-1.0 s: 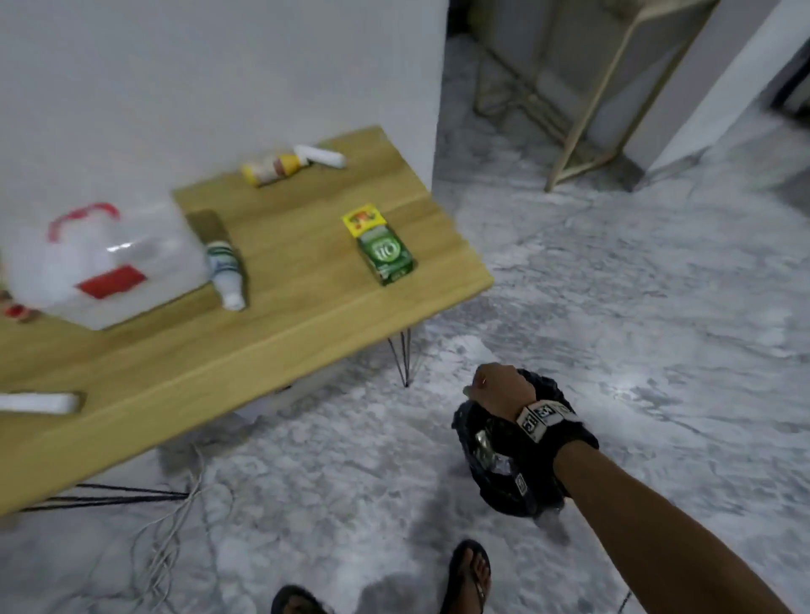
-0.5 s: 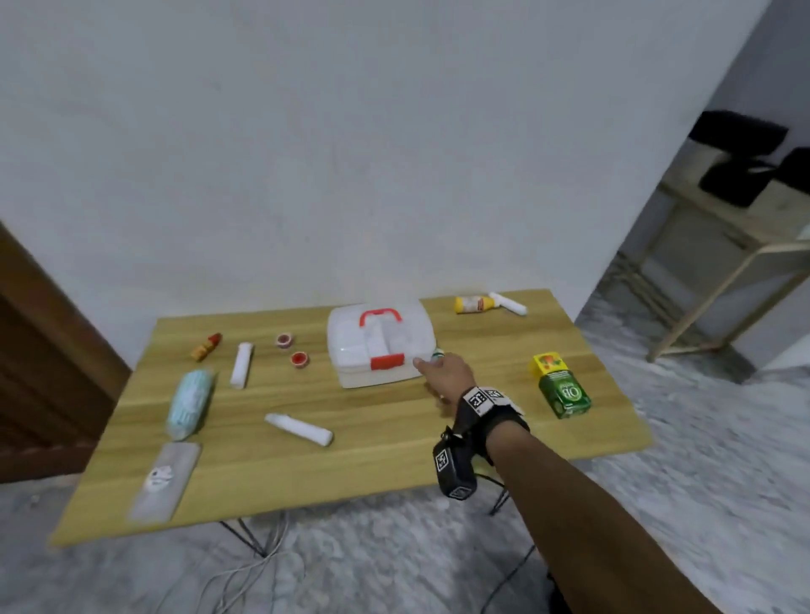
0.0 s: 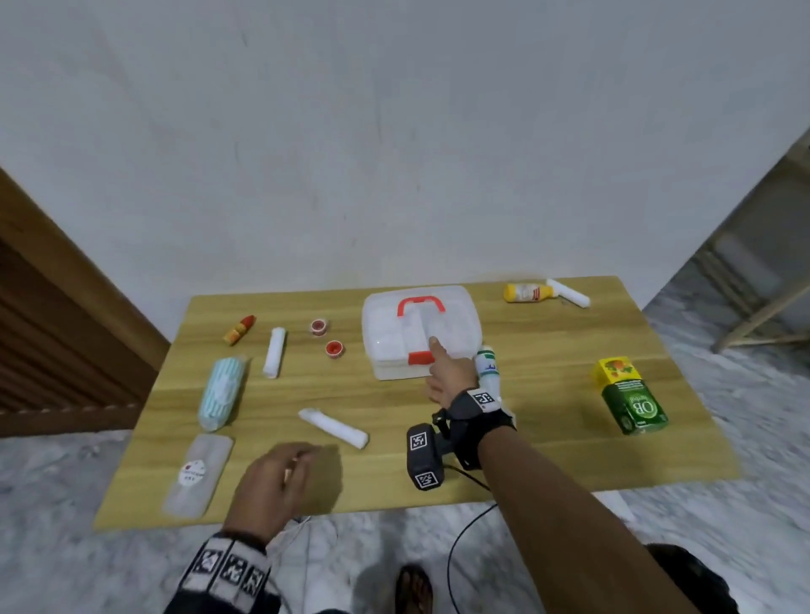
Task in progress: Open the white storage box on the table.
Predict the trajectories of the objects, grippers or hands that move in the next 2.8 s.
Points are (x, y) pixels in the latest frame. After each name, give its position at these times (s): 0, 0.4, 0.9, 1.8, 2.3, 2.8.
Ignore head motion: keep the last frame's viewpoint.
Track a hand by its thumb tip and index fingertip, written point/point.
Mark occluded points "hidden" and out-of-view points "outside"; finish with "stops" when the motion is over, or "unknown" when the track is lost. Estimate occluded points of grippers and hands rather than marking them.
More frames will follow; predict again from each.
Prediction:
left hand: (308, 457)/(316, 452) (390, 333)/(381, 309) (394, 333)/(384, 310) (395, 332)/(385, 309) (351, 313)/(351, 308) (377, 349)/(368, 323)
right hand: (427, 335)/(431, 363) (425, 346)/(424, 360) (422, 349)/(426, 358) (433, 348)/(437, 356) (440, 302)/(452, 299) (432, 240)/(439, 227)

